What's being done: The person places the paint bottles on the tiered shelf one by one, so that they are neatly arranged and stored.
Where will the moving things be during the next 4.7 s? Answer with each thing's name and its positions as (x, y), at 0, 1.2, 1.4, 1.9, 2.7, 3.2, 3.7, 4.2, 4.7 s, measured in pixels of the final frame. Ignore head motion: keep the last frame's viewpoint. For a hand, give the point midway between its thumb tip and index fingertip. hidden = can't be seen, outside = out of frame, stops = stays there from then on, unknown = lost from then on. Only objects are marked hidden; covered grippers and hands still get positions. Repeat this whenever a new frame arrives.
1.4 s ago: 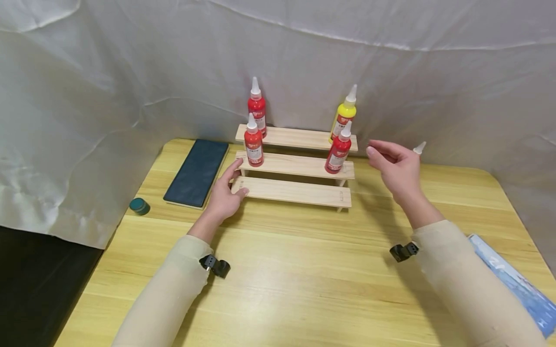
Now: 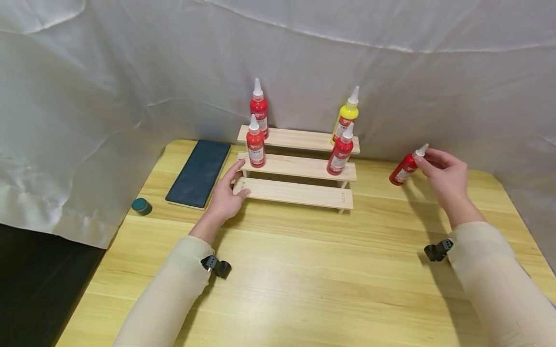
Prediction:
red paint bottle with white nozzle: (407, 167) (406, 168) (405, 168) (406, 169) (398, 180) (380, 187) (346, 185) (315, 182) (299, 179)
right hand: (421, 153) (413, 156) (414, 157) (416, 157) (408, 168) (392, 174) (356, 173) (321, 171) (299, 169)

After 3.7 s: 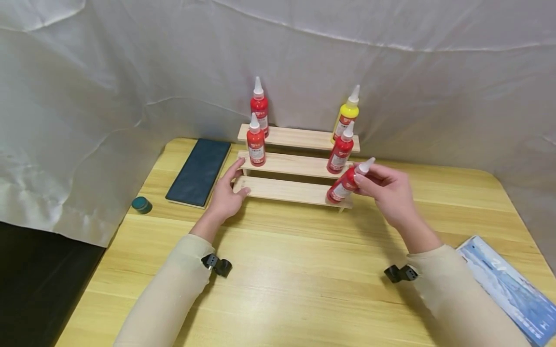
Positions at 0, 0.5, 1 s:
red paint bottle with white nozzle: (347, 184) (315, 181) (299, 178)
right hand: (356, 171) (321, 170) (300, 167)

